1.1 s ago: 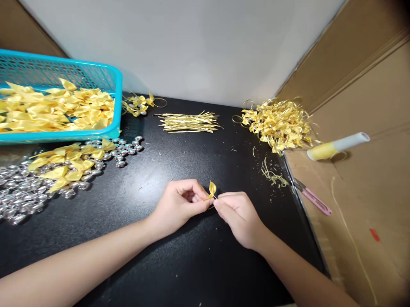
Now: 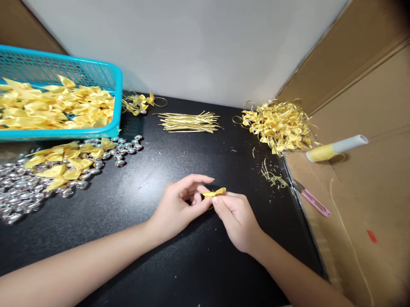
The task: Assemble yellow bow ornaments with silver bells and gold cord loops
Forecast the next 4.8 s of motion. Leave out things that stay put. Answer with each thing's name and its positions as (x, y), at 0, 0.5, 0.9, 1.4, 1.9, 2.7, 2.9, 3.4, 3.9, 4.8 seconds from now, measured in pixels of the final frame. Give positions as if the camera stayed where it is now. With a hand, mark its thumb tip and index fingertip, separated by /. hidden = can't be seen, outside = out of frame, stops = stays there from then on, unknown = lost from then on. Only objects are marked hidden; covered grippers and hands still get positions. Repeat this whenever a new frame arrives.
yellow ribbon bow: (214, 194) (215, 194) (212, 192) (214, 195) (212, 191) (212, 192) (212, 192) (214, 195) (215, 197) (217, 203)
thin gold cord: (211, 209) (211, 207) (212, 205) (212, 205) (212, 205) (212, 206) (212, 207) (218, 209) (225, 212) (225, 215)
left hand: (213, 198)/(214, 185) (212, 197)/(211, 200) (210, 196)/(208, 200) (212, 201)/(209, 207) (209, 197)/(208, 202) (209, 198)/(208, 204) (209, 199)/(208, 204) (211, 201)/(208, 209) (209, 202)/(211, 208) (211, 206)/(215, 214)
right hand: (215, 198)/(224, 220) (215, 199)/(222, 221) (217, 200)/(228, 223) (215, 199)/(227, 221) (215, 201)/(228, 221) (215, 201)/(229, 221) (215, 201)/(229, 221) (215, 200)/(219, 220) (228, 193)/(226, 186) (226, 185)/(227, 188)

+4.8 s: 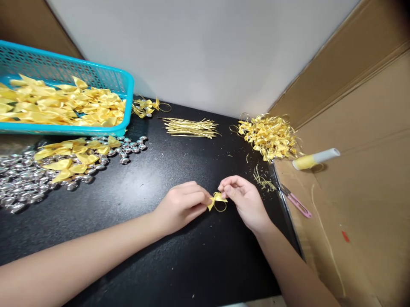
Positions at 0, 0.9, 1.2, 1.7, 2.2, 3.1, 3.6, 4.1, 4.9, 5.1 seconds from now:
yellow ribbon bow: (215, 199) (215, 198) (213, 196) (216, 196) (208, 179) (208, 179) (208, 179) (208, 179) (213, 185) (211, 198)
thin gold cord: (221, 211) (252, 183) (247, 182) (244, 190) (230, 186) (220, 184) (220, 185) (218, 184) (209, 172) (208, 182)
small silver bell: hidden hidden hidden hidden hidden (191, 163) (212, 191) (216, 193) (218, 184) (212, 191)
left hand: (209, 203)/(212, 210) (207, 199)/(209, 206) (206, 198)/(206, 203) (209, 218)/(220, 197) (171, 162)/(168, 161) (194, 160)/(194, 159) (218, 184)/(215, 191) (218, 197)/(218, 194) (189, 157)/(189, 161) (196, 161)/(195, 165)
right hand: (223, 184)/(224, 187) (299, 167)/(304, 166) (287, 170)/(288, 169) (291, 167)/(286, 172) (258, 178)/(256, 176) (226, 187)/(224, 184) (217, 198)/(226, 200) (216, 195)/(217, 190) (217, 186)/(217, 185) (216, 189)/(216, 183)

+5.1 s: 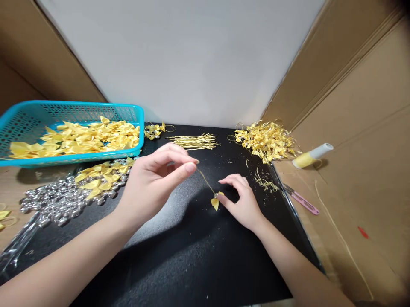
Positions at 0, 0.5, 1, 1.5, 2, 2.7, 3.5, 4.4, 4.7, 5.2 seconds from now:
yellow ribbon bow: (216, 201) (218, 197) (220, 200) (218, 199) (216, 192) (216, 192) (218, 197) stops
thin gold cord: (206, 182) (223, 189) (240, 197) (240, 196) (240, 191) (226, 200) (221, 202) (220, 203) (220, 202) (224, 203)
small silver bell: (217, 195) (213, 197) (218, 196) (221, 203) (218, 198) (217, 201) (216, 203) hidden hidden hidden
left hand: (194, 166)/(195, 169) (220, 197)/(223, 191) (217, 204)/(212, 200) (219, 203)/(219, 208) (219, 200)/(218, 212) (216, 196)/(211, 210) (216, 201)/(208, 212) stops
right hand: (219, 193)/(219, 187) (223, 201)/(223, 203) (279, 204)/(277, 199) (295, 184)/(292, 182) (277, 167)/(269, 170) (230, 192)/(224, 184) (225, 204)/(227, 208) stops

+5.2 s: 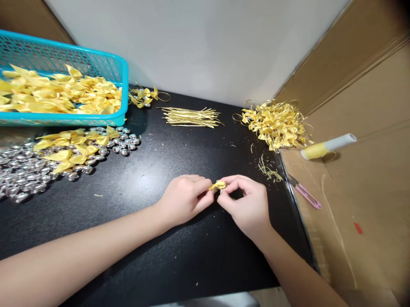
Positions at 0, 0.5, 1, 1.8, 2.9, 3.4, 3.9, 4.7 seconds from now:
thin gold cord: (223, 191) (228, 191) (232, 192) (226, 190) (218, 178) (221, 177) (225, 176) (227, 148)
left hand: (213, 190)/(203, 200) (215, 190)/(203, 201) (212, 188)/(202, 200) (211, 184)/(207, 186) (211, 189)/(206, 194) (217, 187)/(217, 183) (213, 184)/(216, 186) (211, 179)/(217, 179)
right hand: (223, 191)/(224, 199) (222, 189)/(222, 198) (222, 186)/(221, 193) (232, 181)/(228, 186) (217, 187)/(219, 191) (217, 185)/(218, 187) (234, 163)/(235, 163) (244, 100)/(251, 96)

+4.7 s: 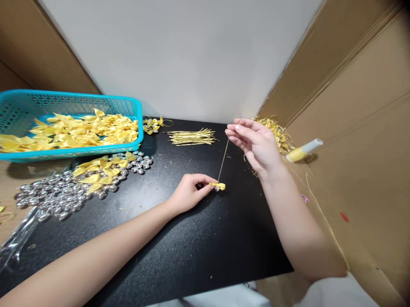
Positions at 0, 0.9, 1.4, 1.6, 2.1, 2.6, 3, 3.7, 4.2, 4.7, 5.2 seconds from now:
yellow ribbon bow: (217, 185) (214, 189) (207, 176) (208, 177) (211, 179) (210, 180) (216, 189) (216, 187) (215, 187) (208, 191) hidden
thin gold cord: (224, 159) (221, 161) (219, 154) (220, 154) (220, 158) (223, 156) (226, 161) (221, 159) (223, 160) (216, 171) (206, 184)
small silver bell: (217, 188) (209, 183) (205, 173) (205, 175) (210, 182) (210, 184) (215, 192) (214, 190) hidden hidden hidden
left hand: (214, 185)/(219, 186) (214, 185)/(214, 187) (205, 176)/(213, 171) (206, 176)/(214, 170) (215, 186)/(215, 171) (217, 188)/(208, 181) (220, 200)/(219, 188) (219, 192)/(218, 184) (218, 192)/(216, 189) (209, 202)/(208, 203) (218, 232)/(214, 224)
right hand: (231, 125)/(235, 123) (232, 129)/(236, 128) (232, 133)/(237, 132) (234, 134)/(237, 132) (235, 135)/(238, 131) (246, 122)/(249, 120) (244, 124)/(247, 123) (237, 132)/(241, 127) (243, 125)/(246, 123) (227, 138)/(228, 139) (200, 155)/(197, 156)

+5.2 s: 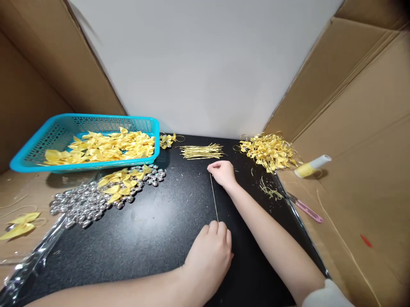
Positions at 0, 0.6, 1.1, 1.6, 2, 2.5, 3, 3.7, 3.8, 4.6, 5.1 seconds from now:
thin gold cord: (214, 198) (215, 196) (217, 197) (217, 193) (216, 195) (217, 206) stops
gold twist tie: hidden hidden hidden hidden hidden (197, 164) (199, 171) (202, 170) (202, 170) (210, 179) (218, 179)
left hand: (228, 250)/(223, 240) (222, 236)/(222, 236) (224, 235)/(222, 234) (226, 240)/(224, 237) (237, 252)/(227, 242) (226, 217)/(219, 216) (187, 172)/(189, 175) (187, 169)/(188, 171) (187, 169)/(188, 171) (204, 178)/(197, 186) (212, 182)/(207, 193)
right hand: (209, 169)/(207, 170) (208, 170)/(207, 169) (209, 169)/(208, 172) (209, 168)/(211, 169) (209, 167)/(212, 168) (204, 162)/(205, 163) (206, 171)/(207, 171) (213, 169)/(213, 169) (213, 168)/(214, 170) (214, 184)/(215, 184) (225, 193)/(223, 197)

